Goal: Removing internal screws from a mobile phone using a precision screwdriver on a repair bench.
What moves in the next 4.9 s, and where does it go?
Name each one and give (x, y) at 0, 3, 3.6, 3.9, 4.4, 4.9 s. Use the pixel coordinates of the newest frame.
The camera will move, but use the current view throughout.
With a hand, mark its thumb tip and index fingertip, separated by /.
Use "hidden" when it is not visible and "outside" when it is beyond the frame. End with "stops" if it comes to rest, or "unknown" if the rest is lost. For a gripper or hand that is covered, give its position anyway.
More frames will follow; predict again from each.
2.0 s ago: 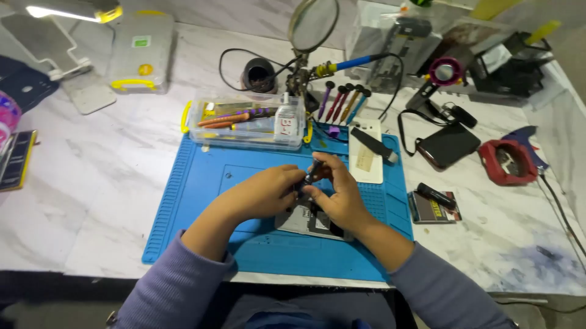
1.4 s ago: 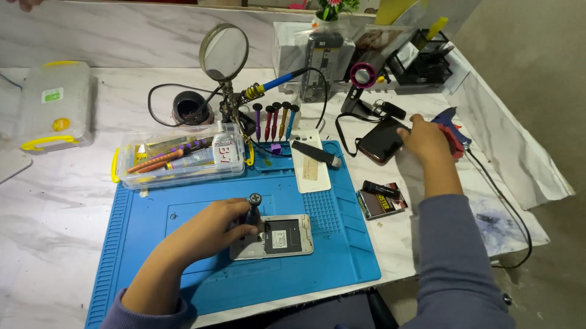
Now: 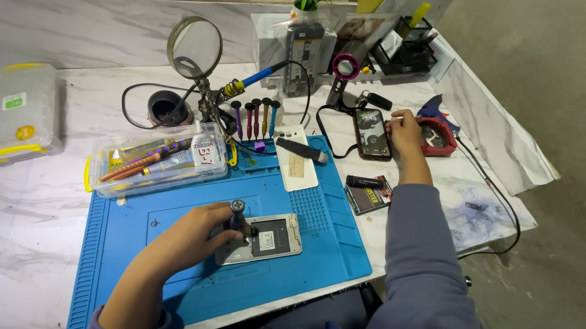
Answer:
dark precision screwdriver with silver cap: (239, 219) (234, 220) (230, 229) (226, 225) stops
left hand: (241, 233)/(240, 233) (235, 239)/(230, 233) (229, 243)/(241, 220) (232, 233)/(244, 212) (226, 232)/(240, 215) (228, 233)/(239, 218)
right hand: (397, 119)/(391, 117) (331, 113)/(328, 102) (228, 225)/(220, 216) (230, 219)/(221, 214) (227, 225)/(214, 216) (227, 227)/(213, 213)

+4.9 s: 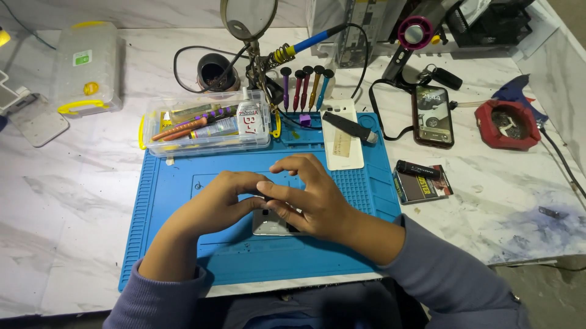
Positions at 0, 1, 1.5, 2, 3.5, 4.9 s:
left hand: (269, 207)/(281, 194) (272, 204)/(280, 196) (274, 215)/(271, 199) (269, 197)/(276, 198) (266, 195)/(273, 197) (271, 199)/(270, 195)
right hand: (269, 202)/(257, 186) (277, 203)/(261, 181) (275, 208)/(259, 191) (280, 203)/(265, 185) (429, 119)/(464, 94) (452, 114)/(461, 98)

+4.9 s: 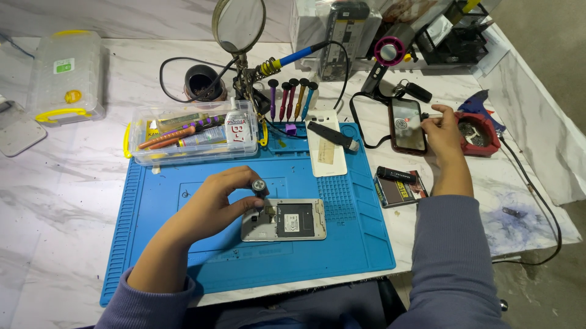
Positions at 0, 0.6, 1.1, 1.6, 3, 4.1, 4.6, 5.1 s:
right hand: (426, 124)/(434, 109) (418, 108)/(406, 107) (420, 117)/(417, 113) (418, 138)/(427, 118) (437, 97)/(414, 104) (419, 120)/(419, 112) (419, 126)/(429, 113) (411, 143)/(430, 112)

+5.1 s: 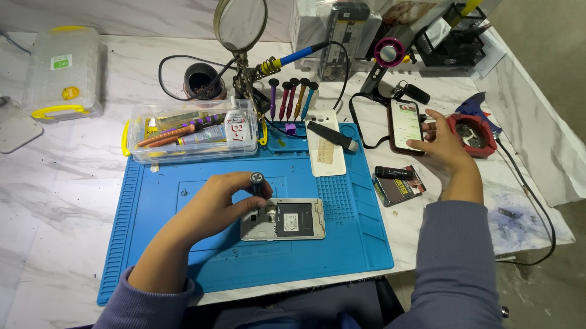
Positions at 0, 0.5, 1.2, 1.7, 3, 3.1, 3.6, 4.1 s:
right hand: (410, 144)/(429, 114) (406, 146)/(429, 113) (422, 139)/(433, 112) (410, 128)/(430, 110) (418, 135)/(431, 112) (421, 135)/(433, 113) (400, 132)/(427, 108) (408, 129)/(429, 112)

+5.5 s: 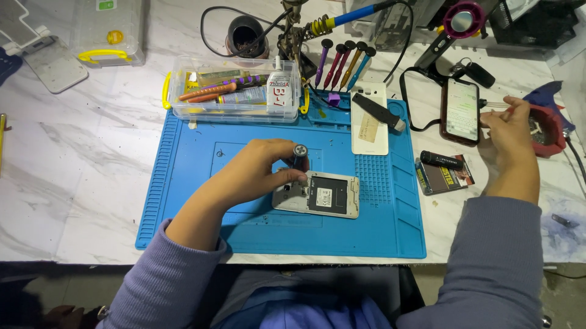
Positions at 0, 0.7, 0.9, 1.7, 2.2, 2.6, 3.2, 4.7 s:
dark precision screwdriver with silver cap: (299, 160) (276, 154) (274, 152) (269, 153) (269, 153) (269, 153) (278, 145) (284, 156)
left hand: (307, 178)/(304, 174) (283, 168)/(305, 132) (289, 159)/(302, 126) (290, 150)/(302, 127) (292, 151)/(303, 129) (281, 160)/(297, 118) (274, 154)/(293, 111) (290, 155)/(303, 137)
right hand: (484, 119)/(504, 101) (482, 121)/(499, 104) (481, 123)/(497, 104) (457, 117)/(495, 95) (468, 121)/(495, 98) (470, 125)/(498, 99) (477, 116)/(501, 99) (476, 119)/(500, 101)

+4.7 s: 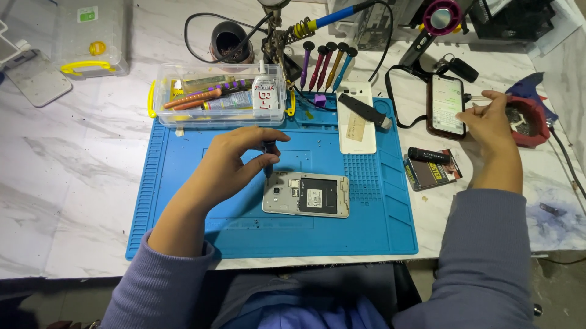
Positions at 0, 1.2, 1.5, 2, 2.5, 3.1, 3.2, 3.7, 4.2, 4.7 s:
left hand: (276, 158)/(287, 140) (273, 155)/(290, 137) (274, 154)/(279, 139) (274, 152)/(285, 136) (273, 151)/(286, 133) (264, 147)/(284, 128) (267, 149)/(285, 135) (270, 152)/(288, 135) (271, 153)/(288, 135) (268, 149)/(287, 129)
right hand: (461, 114)/(482, 96) (453, 116)/(481, 94) (456, 127)/(482, 94) (448, 116)/(478, 93) (463, 125)/(483, 96) (462, 121)/(480, 97) (461, 118)/(479, 95) (455, 124)/(478, 94) (463, 124)/(481, 97) (465, 121)/(481, 97)

